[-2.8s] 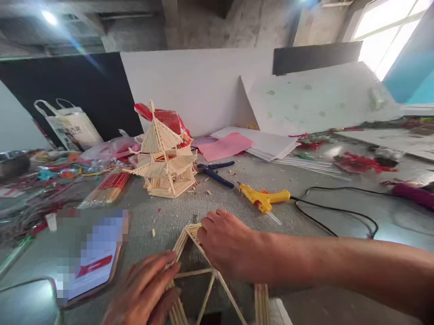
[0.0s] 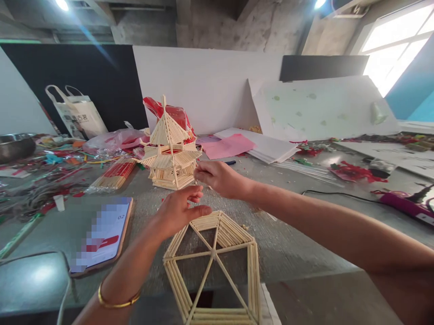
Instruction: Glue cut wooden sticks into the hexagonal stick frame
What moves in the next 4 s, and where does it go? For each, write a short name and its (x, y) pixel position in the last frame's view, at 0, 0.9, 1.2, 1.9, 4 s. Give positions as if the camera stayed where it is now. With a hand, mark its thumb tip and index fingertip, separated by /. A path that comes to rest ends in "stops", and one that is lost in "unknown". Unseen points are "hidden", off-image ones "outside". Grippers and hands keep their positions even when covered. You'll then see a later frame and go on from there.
left hand: (210, 207)/(206, 196) (203, 183)/(204, 176) (175, 207)/(172, 195) (181, 211)/(178, 201) outside/(219, 308)
right hand: (195, 177)/(199, 183) (288, 106)/(296, 113) (290, 172)/(288, 175) (229, 197)/(232, 202) unknown

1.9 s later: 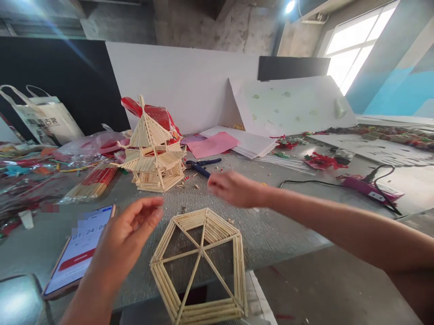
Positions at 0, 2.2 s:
left hand: (163, 211)/(162, 202) (202, 319)/(206, 299)

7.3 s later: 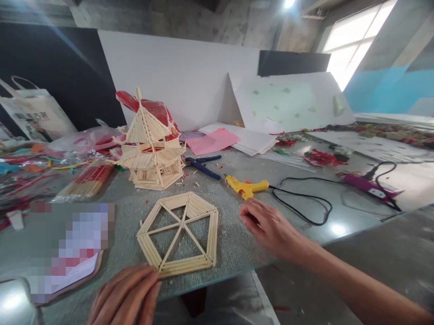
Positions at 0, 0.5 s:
right hand: (242, 218)/(243, 224) (223, 240)/(222, 243)

